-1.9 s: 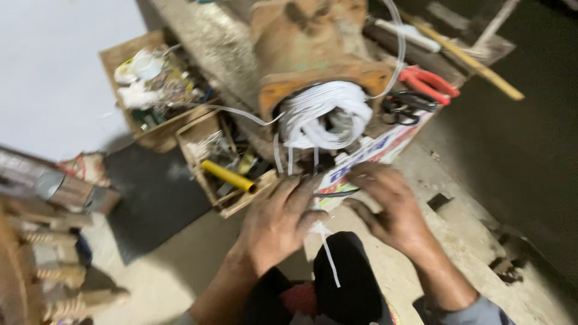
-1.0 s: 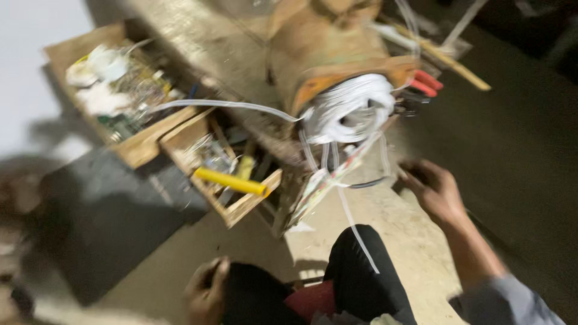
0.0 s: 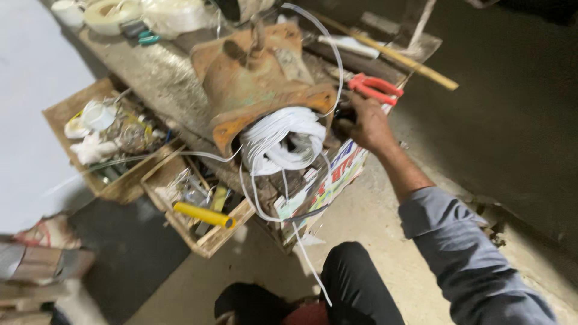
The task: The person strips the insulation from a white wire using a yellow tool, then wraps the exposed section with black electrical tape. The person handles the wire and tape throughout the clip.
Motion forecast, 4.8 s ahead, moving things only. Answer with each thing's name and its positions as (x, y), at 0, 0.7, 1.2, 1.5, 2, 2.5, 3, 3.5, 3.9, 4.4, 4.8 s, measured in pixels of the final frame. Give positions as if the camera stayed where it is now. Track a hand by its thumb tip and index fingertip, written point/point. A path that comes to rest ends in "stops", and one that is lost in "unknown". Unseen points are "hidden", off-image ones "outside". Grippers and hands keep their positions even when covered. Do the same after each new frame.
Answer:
black electrical tape roll: (344, 112) (348, 234) (330, 270) (322, 274) (323, 272) (329, 265) (323, 274) (321, 275) (332, 225) (311, 209) (309, 217)
white wire with black taped splice: (307, 215) (307, 215) (307, 215) (307, 215) (307, 215) (307, 215) (307, 215) (307, 215) (305, 209) (295, 210) (295, 209)
left hand: (234, 309)/(233, 307) (298, 291)/(295, 276) (334, 288)/(313, 242) (308, 268)/(307, 243) (319, 288)/(313, 264) (313, 280)/(309, 275) (302, 272)/(306, 270) (309, 268)/(309, 265) (333, 232)/(322, 193) (304, 215)/(289, 178) (303, 213)/(305, 197)
right hand: (341, 122)/(341, 92) (361, 255)/(362, 240) (344, 294)/(343, 276) (337, 297)/(333, 279) (333, 301)/(333, 280) (337, 288)/(330, 268) (336, 303)/(335, 284) (332, 298)/(332, 283) (335, 239)/(331, 230) (315, 222)/(313, 213) (312, 229)/(309, 219)

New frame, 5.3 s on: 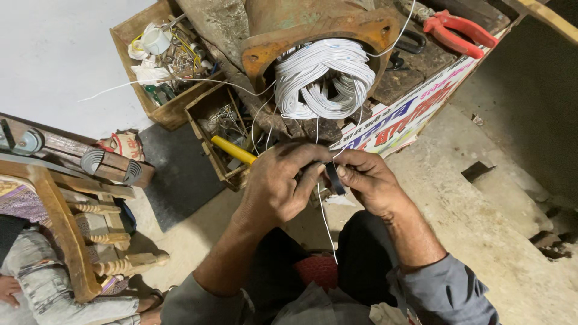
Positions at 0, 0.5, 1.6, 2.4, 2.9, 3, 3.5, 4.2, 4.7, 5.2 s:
black electrical tape roll: (334, 179) (330, 152) (351, 176) (337, 174) (347, 175) (346, 175) (340, 166) (341, 140) (346, 148) (347, 179)
white wire with black taped splice: (318, 162) (314, 165) (321, 162) (319, 165) (317, 163) (317, 165) (325, 165) (324, 160) (331, 160) (327, 164)
left hand: (319, 168)/(323, 154) (309, 178)/(314, 156) (333, 178)/(324, 168) (333, 173)/(325, 166) (324, 169)/(322, 153) (321, 172)/(318, 156) (327, 175)/(323, 169) (321, 176)/(328, 158) (349, 166)/(345, 134) (343, 174)/(344, 161)
right hand: (339, 169)/(327, 157) (356, 161)/(337, 162) (353, 157)/(329, 144) (333, 145)/(324, 138) (351, 162)/(338, 160) (357, 160)/(342, 163) (342, 174)/(345, 172) (354, 146)/(354, 123) (352, 148)/(357, 142) (353, 160)/(349, 159)

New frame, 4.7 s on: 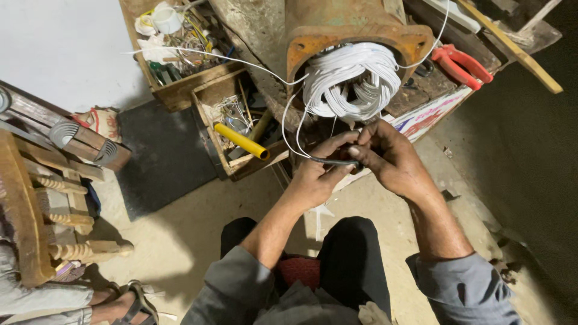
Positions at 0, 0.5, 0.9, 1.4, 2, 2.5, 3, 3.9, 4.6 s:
black electrical tape roll: (350, 152) (348, 181) (346, 160) (330, 171) (337, 173) (334, 163) (340, 188) (334, 165) (340, 179)
white wire with black taped splice: (334, 162) (331, 164) (328, 163) (327, 165) (320, 166) (329, 169) stops
left hand: (350, 169)/(351, 139) (344, 176)/(347, 164) (343, 160)/(343, 171) (334, 168)/(338, 155) (338, 173)/(337, 184) (328, 174)/(345, 143) (336, 181)/(341, 175) (332, 169)/(331, 166) (339, 176)/(340, 191)
right hand: (356, 152)/(361, 147) (355, 164)/(352, 162) (352, 169)/(354, 159) (353, 165)/(350, 155) (348, 173)/(346, 161) (343, 164)/(357, 165) (346, 173)/(342, 166) (341, 160)/(351, 165) (348, 178)/(347, 166)

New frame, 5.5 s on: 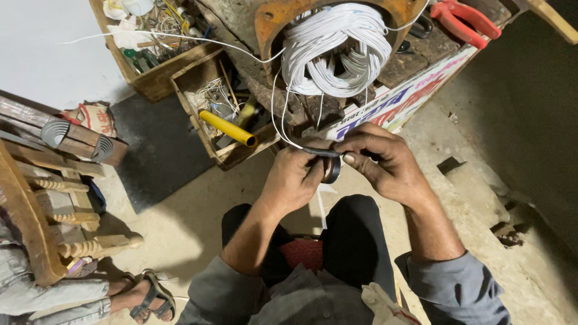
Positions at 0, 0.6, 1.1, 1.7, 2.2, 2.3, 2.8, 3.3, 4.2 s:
black electrical tape roll: (330, 168) (342, 145) (325, 149) (311, 147) (333, 169) (332, 172) (334, 169) (326, 138) (340, 167)
white wire with black taped splice: (325, 153) (326, 152) (323, 154) (320, 152) (331, 155) (329, 155) (328, 157) (323, 155) (336, 157)
left hand: (324, 160)/(333, 145) (331, 151)/(323, 175) (322, 143)/(322, 140) (308, 140)/(313, 135) (330, 162)/(337, 136) (329, 163)/(336, 143) (331, 162)/(333, 175) (322, 159)/(316, 145) (334, 164)/(334, 177)
right hand: (344, 158)/(340, 148) (339, 163)/(341, 148) (330, 145)/(343, 152) (330, 142)/(339, 151) (343, 154)/(348, 150) (345, 163)/(344, 150) (346, 165)/(343, 152) (333, 155)/(344, 155) (342, 170)/(344, 154)

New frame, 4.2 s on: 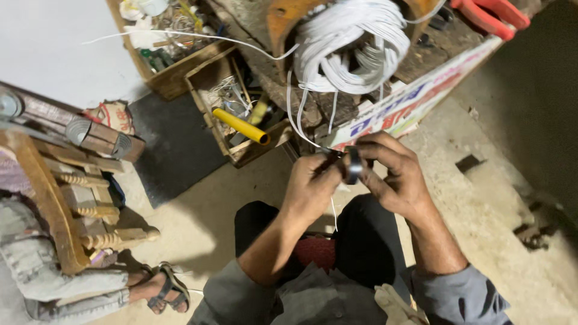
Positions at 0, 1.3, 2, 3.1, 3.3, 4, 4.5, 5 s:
black electrical tape roll: (352, 165) (340, 170) (351, 136) (340, 163) (342, 150) (334, 179) (354, 150) (329, 165)
left hand: (346, 162)/(346, 175) (338, 163)/(338, 175) (333, 144)/(337, 143) (338, 161)/(340, 180) (333, 149)/(331, 151) (329, 171)/(333, 160) (337, 150)/(334, 162) (328, 161)/(340, 139)
right hand: (355, 168)/(357, 152) (351, 167)/(349, 153) (357, 149)/(359, 150) (348, 168)/(347, 155) (345, 164)/(351, 154) (348, 166)/(342, 155) (344, 164)/(350, 155) (345, 158)/(350, 158)

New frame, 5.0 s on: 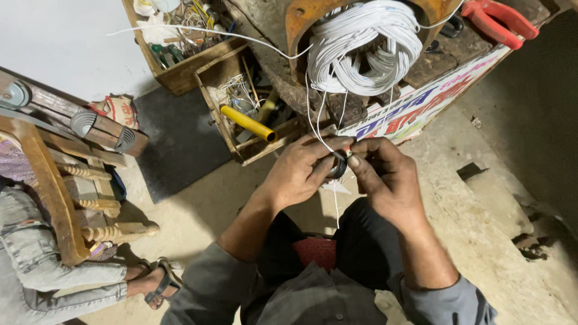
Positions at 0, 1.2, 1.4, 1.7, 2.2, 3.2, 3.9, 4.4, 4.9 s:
black electrical tape roll: (335, 165) (331, 169) (330, 178) (340, 168) (338, 146) (344, 149) (316, 170) (341, 146) (326, 164)
white wire with black taped splice: (352, 160) (346, 162) (349, 166) (348, 163) (345, 161) (343, 164) (340, 165) (346, 166) (352, 160)
left hand: (335, 162)/(348, 140) (327, 166)/(337, 148) (326, 171)/(330, 161) (331, 161)/(335, 172) (336, 158)/(339, 127) (331, 148)/(331, 156) (315, 161)/(324, 152) (326, 143)/(327, 160) (325, 157)/(337, 145)
right hand: (352, 159)/(356, 159) (348, 159)/(347, 158) (345, 165)/(341, 156) (339, 172)/(343, 158) (345, 149)/(349, 158) (337, 166)/(345, 160) (333, 165)/(330, 152) (332, 164)/(338, 158) (346, 154)/(345, 159)

